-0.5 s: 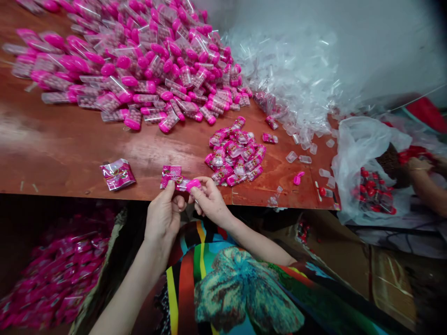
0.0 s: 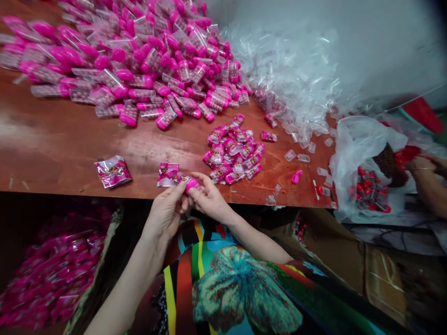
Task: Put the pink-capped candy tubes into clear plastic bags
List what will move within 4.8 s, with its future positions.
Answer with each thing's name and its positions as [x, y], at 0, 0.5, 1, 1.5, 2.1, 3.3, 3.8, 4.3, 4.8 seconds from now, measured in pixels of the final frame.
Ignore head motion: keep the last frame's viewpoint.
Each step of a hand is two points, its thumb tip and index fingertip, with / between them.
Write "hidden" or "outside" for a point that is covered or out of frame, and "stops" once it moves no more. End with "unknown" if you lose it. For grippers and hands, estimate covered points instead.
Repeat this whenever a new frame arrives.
pink-capped candy tube: [193, 187] [194, 190] [191, 189] [188, 190] [183, 187] hidden hidden hidden hidden
pink printed plastic sleeve: [168, 171] [168, 171] [168, 171] [168, 171] [168, 171] [166, 172] [163, 165] [164, 154] [149, 147]
left hand: [191, 184]/[187, 197] [191, 185]/[187, 199] [187, 184]/[190, 198] [187, 183]/[184, 198] [185, 188]/[195, 196] [162, 184]/[167, 192] [172, 173]/[170, 187] [173, 154]/[165, 172] [159, 148]/[151, 164]
right hand: [188, 189]/[190, 176] [187, 195]/[189, 179] [190, 197]/[188, 181] [188, 200]/[187, 181] [189, 193]/[187, 179] [172, 180]/[169, 169] [175, 168]/[168, 159] [171, 159]/[162, 157] [161, 123]/[157, 121]

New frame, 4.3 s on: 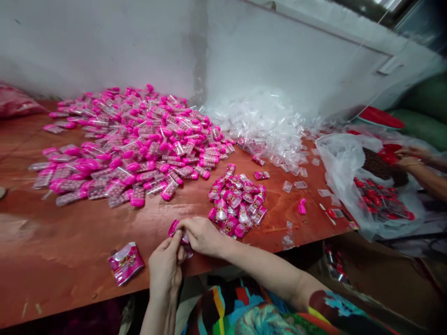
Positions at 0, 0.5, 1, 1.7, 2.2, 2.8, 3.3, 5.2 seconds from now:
pink-capped candy tube: [170, 189] [169, 193] [194, 226] [191, 247] [195, 246] [193, 248] [194, 252] hidden
pink printed plastic sleeve: [178, 231] [166, 232] [162, 246] [170, 250] [178, 245] [179, 244] [183, 247] hidden
left hand: [187, 229]/[182, 248] [174, 230]/[168, 245] [169, 239]/[163, 250] [182, 244]/[183, 257] [189, 244]/[190, 263] [185, 245]/[188, 257] [198, 247]/[199, 268] [207, 233]/[205, 228]
right hand: [185, 231]/[176, 231] [170, 196]/[166, 194] [185, 238]/[185, 223] [188, 251]/[186, 235] [190, 255]/[186, 236] [191, 258]/[193, 244] [200, 254]/[196, 235] [207, 144]/[215, 143]

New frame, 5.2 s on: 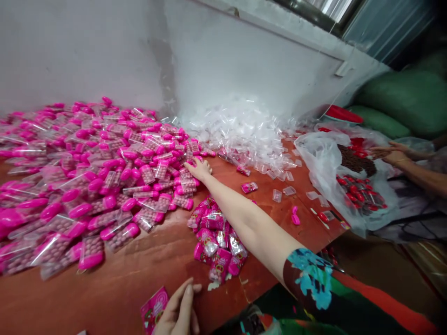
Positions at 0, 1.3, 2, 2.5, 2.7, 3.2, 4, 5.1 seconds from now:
pink-capped candy tube: hidden [174, 254] [174, 254] [174, 254] [174, 254] [168, 256] [180, 289] outside
pink printed plastic sleeve: [154, 309] [161, 321] outside outside outside outside outside outside
left hand: [194, 291]/[191, 280] outside outside outside outside outside outside outside
right hand: [185, 163]/[195, 159] [170, 331]/[160, 314] [178, 334]/[172, 309] outside outside/[157, 334] [167, 260]/[171, 249] [185, 294]/[176, 276] outside/[183, 328]

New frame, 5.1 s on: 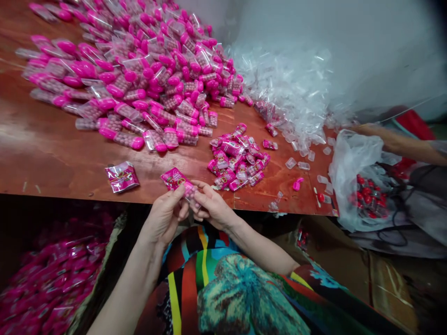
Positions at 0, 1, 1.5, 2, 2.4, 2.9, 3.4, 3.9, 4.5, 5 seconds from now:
pink printed plastic sleeve: [176, 181] [186, 185] [191, 187] hidden hidden hidden hidden hidden hidden hidden
pink-capped candy tube: [170, 138] [170, 138] [170, 138] [170, 138] [170, 138] [170, 138] [170, 138] [167, 139] [184, 150] [190, 184]
pink printed plastic sleeve: hidden [170, 176] [170, 176] [170, 176] [172, 177] [174, 173] [170, 174] [159, 173] [145, 176] [168, 178]
left hand: [189, 186]/[190, 199] [196, 190]/[194, 196] [199, 187]/[190, 176] [206, 176]/[203, 165] [173, 191]/[174, 190] [182, 182]/[182, 192] [185, 178]/[183, 190] [167, 177]/[165, 186] [156, 178]/[152, 186] [171, 179]/[169, 186]
right hand: [194, 193]/[189, 184] [199, 196]/[196, 188] [202, 200]/[200, 188] [182, 191]/[178, 185] [176, 188]/[172, 180] [182, 180]/[181, 167] [184, 178]/[175, 171] [176, 139]/[170, 131] [183, 154]/[184, 146] [186, 190]/[189, 175]

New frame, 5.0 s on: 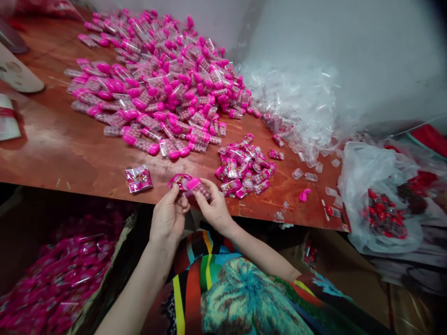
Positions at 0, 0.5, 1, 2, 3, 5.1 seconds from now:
pink-capped candy tube: [198, 188] [198, 194] [199, 197] [200, 196] [176, 207] [201, 190]
pink printed plastic sleeve: [180, 181] [180, 182] [187, 187] [187, 193] [170, 208] [197, 187]
left hand: [182, 183]/[180, 189] [191, 183]/[190, 193] [195, 190]/[194, 201] [200, 194]/[199, 204] [174, 194]/[178, 211] [202, 193]/[199, 204]
right hand: [195, 193]/[198, 180] [196, 197]/[196, 184] [196, 200]/[191, 186] [199, 203]/[198, 187] [186, 212]/[189, 193] [202, 200]/[196, 189]

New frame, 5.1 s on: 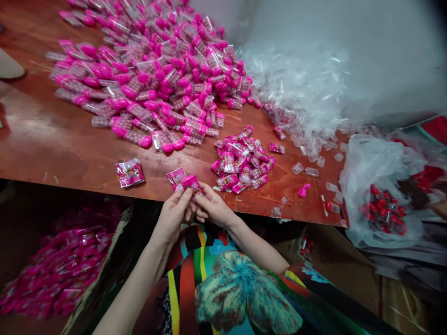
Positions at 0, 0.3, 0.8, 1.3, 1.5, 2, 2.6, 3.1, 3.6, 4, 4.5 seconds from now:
pink printed plastic sleeve: [176, 177] [176, 177] [178, 180] [177, 177] [177, 179] [179, 179] [180, 181] [178, 178] [180, 182] stops
pink-capped candy tube: [176, 140] [176, 140] [176, 140] [176, 140] [176, 140] [176, 140] [176, 140] [176, 140] [175, 151] [184, 160] [196, 175]
left hand: [195, 190]/[193, 201] [193, 191]/[192, 189] [174, 188]/[173, 186] [176, 189]/[174, 186] [176, 191]/[174, 187] [184, 187]/[183, 197] [185, 185]/[183, 202] [180, 178]/[178, 193] [180, 182]/[179, 193] [176, 184]/[178, 195] [162, 190]/[165, 206]
right hand: [195, 197]/[190, 185] [193, 197]/[191, 188] [187, 177]/[184, 169] [177, 183]/[179, 180] [179, 183]/[181, 178] [187, 185]/[182, 180] [188, 186]/[184, 179] [184, 154]/[177, 154] [176, 156]/[171, 145] [183, 165]/[176, 161] [186, 177]/[194, 172]

